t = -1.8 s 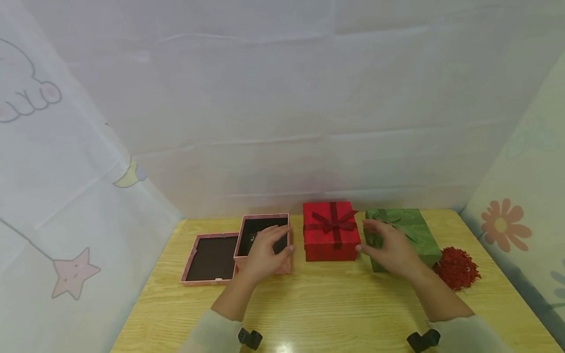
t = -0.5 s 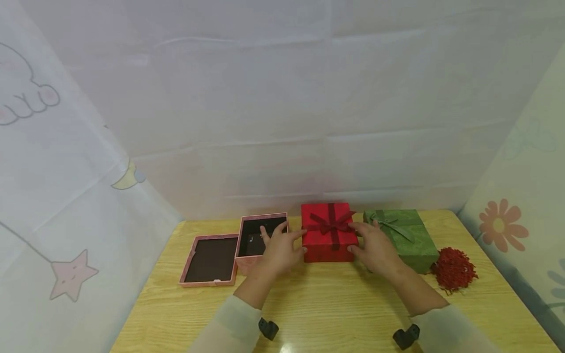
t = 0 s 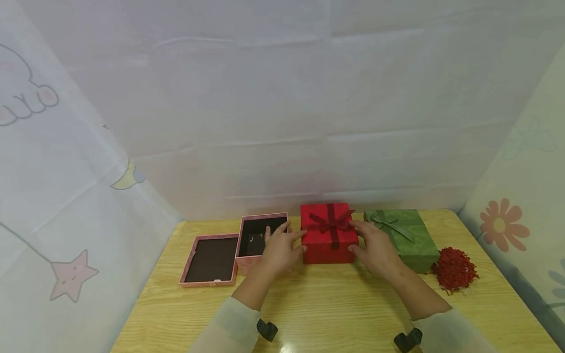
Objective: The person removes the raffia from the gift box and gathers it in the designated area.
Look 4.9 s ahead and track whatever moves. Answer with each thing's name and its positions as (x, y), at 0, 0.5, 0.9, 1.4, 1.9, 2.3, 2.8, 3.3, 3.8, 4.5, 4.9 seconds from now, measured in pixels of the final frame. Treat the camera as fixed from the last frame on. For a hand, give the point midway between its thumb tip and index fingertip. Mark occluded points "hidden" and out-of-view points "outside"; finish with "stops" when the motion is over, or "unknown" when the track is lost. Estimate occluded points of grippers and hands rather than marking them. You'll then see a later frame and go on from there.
red gift box lid with ribbon bow: (328, 226) (329, 222) (328, 220) (325, 220) (323, 224) (323, 223) (324, 228) (314, 239) (306, 244) (296, 252) (290, 259)
left hand: (300, 239) (299, 235) (295, 234) (288, 235) (283, 233) (280, 233) (280, 237) (273, 243) (266, 252) (257, 266) (251, 271)
right hand: (343, 234) (346, 231) (348, 231) (346, 235) (347, 232) (347, 232) (350, 234) (340, 243) (330, 256) (317, 261) (311, 267)

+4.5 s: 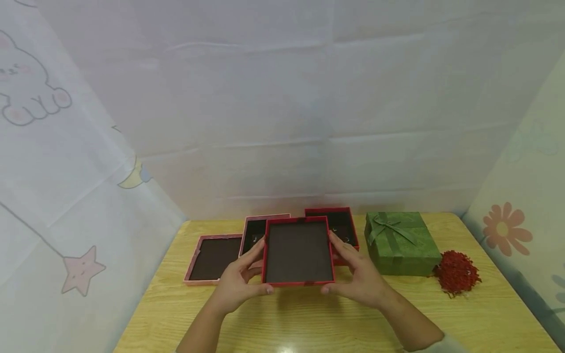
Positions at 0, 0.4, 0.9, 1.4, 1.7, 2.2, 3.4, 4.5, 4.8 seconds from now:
red gift box lid with ribbon bow: (298, 251) (292, 258) (282, 263) (272, 272) (264, 278) (252, 289) (230, 311) (220, 313) (221, 314)
left hand: (260, 264) (254, 269) (245, 277) (233, 285) (226, 291) (210, 301) (190, 322) (181, 325) (180, 324)
right hand: (319, 260) (312, 266) (302, 273) (290, 283) (283, 289) (273, 302) (248, 321) (238, 323) (240, 321)

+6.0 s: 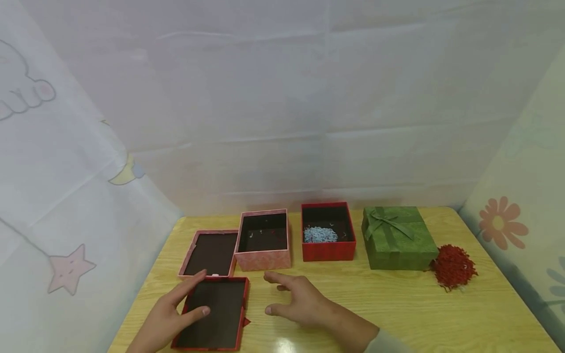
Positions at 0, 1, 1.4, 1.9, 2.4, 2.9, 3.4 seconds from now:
left hand: (201, 288) (239, 263) (255, 253) (269, 245) (285, 236) (296, 234) (299, 235)
right hand: (256, 291) (287, 264) (302, 245) (311, 228) (311, 228) (309, 229) (307, 231)

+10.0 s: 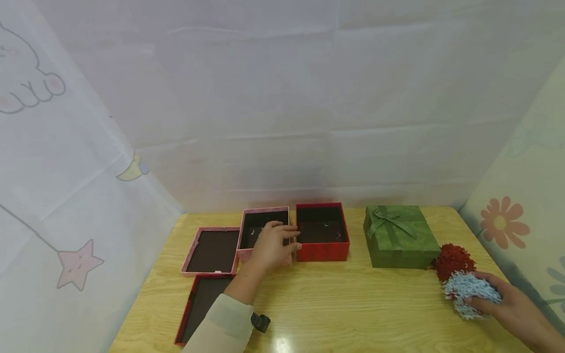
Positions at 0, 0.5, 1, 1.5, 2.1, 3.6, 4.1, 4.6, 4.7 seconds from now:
light blue raffia bunch: (471, 294) (472, 295) (471, 294) (489, 298) stops
green gift box lid with ribbon bow: (402, 229) (402, 229) (402, 229) (402, 229) (402, 229) (388, 229) (389, 229) (392, 222) (393, 218)
green gift box base: (401, 261) (401, 261) (401, 261) (401, 261) (401, 261) (385, 258) (386, 259) (390, 249) (390, 249)
left hand: (293, 238) (293, 238) (295, 238) (309, 235) (331, 240) (357, 242) (356, 243) (357, 237) (357, 233)
right hand: (461, 284) (465, 290) (461, 287) (453, 265) (425, 245) (400, 239) (399, 239) (404, 231) (405, 228)

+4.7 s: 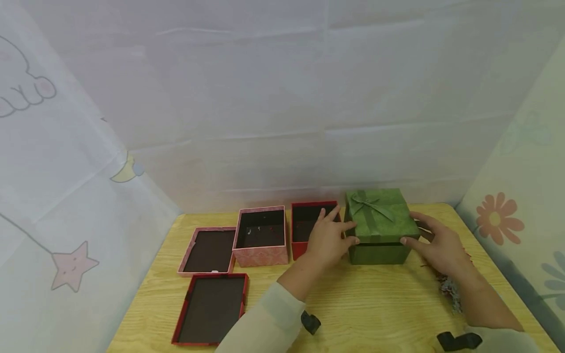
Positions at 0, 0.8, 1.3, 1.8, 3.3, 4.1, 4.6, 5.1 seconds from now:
green gift box lid with ribbon bow: (382, 216) (366, 205) (356, 208) (359, 211) (311, 246) (291, 272) (287, 285) (287, 290)
left hand: (351, 231) (327, 217) (313, 217) (309, 222) (272, 256) (255, 286) (251, 300) (253, 302)
right hand: (399, 225) (392, 221) (382, 225) (384, 220) (333, 259) (313, 288) (309, 297) (307, 300)

